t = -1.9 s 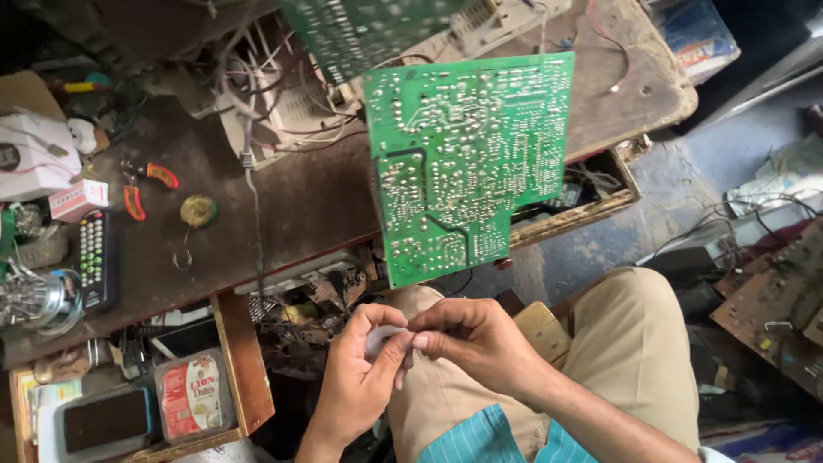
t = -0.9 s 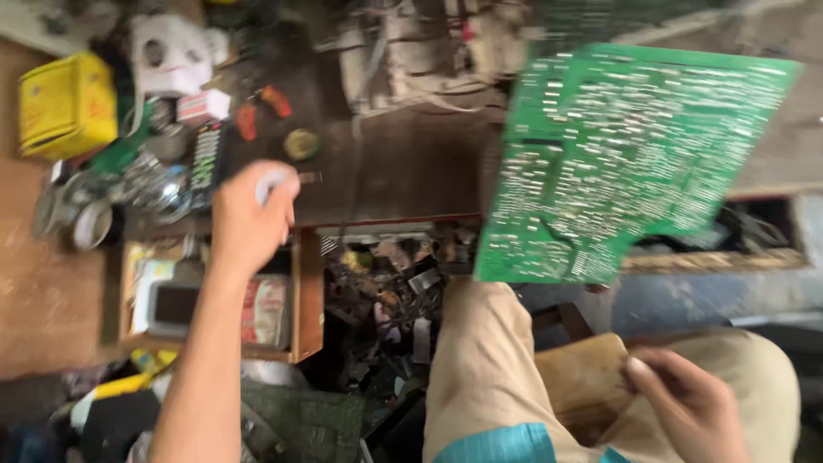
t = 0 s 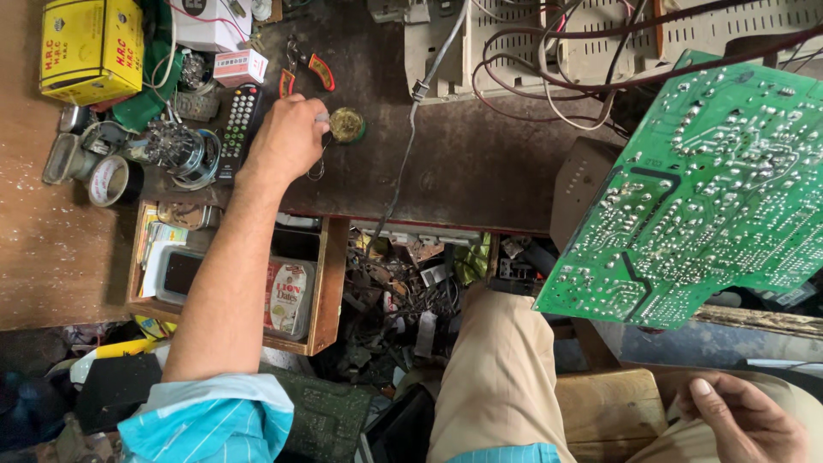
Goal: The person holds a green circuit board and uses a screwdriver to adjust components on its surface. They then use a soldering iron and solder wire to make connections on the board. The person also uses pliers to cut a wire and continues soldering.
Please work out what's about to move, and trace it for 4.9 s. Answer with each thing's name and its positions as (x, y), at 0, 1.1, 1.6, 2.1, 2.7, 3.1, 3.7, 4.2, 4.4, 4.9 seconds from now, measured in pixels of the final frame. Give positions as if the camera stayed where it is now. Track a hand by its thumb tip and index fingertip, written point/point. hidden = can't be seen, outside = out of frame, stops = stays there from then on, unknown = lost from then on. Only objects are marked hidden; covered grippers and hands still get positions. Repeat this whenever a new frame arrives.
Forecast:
white spool of copper solder wick: hidden (290, 332) (601, 357) (672, 332) (586, 298) (526, 294) (582, 317) (613, 311) (607, 311) (601, 320)
yellow-handled soldering iron: hidden hidden (757, 410) outside (772, 434) (711, 446) (729, 451) (733, 446) (730, 445) (726, 444)
left hand: (323, 127)/(321, 119) (307, 323)/(297, 310) (616, 346)/(609, 329) (686, 365)/(671, 294) (605, 331)/(577, 261) (543, 319)/(516, 260) (570, 309)/(578, 278) (626, 349)/(602, 270) (621, 350)/(596, 268) (620, 360)/(589, 283)
right hand: (700, 387)/(695, 387) (571, 248)/(562, 243) (747, 431)/(704, 403) outside (760, 456)/(812, 449) outside/(740, 461) outside outside outside/(761, 462) outside/(761, 462)

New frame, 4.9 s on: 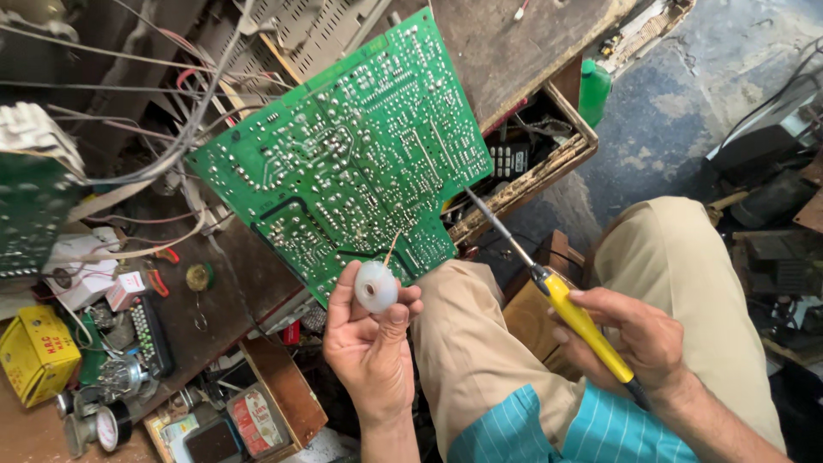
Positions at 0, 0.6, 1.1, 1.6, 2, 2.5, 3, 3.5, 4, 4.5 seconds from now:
white spool of copper solder wick: (375, 287) (333, 349) (333, 342) (347, 323) (406, 248) (327, 323) (361, 267) (365, 277) (373, 287) (376, 287)
yellow-handled soldering iron: (558, 292) (694, 209) (645, 210) (611, 223) (608, 222) (604, 228) (545, 258) (530, 278) (531, 278) (517, 270)
left hand: (399, 306)/(359, 266) (361, 370)/(316, 330) (357, 350)/(309, 333) (375, 324)/(322, 313) (428, 261)/(383, 232) (357, 318)/(302, 315) (391, 278)/(337, 252) (393, 291)/(348, 261) (402, 302)/(353, 269) (406, 302)/(358, 271)
right hand: (562, 322)/(581, 288) (675, 267)/(724, 216) (651, 263)/(661, 205) (620, 257)/(633, 217) (622, 245)/(634, 211) (613, 250)/(622, 214) (562, 281)/(565, 249) (550, 304)/(546, 271) (545, 301)/(543, 267) (532, 291)/(528, 258)

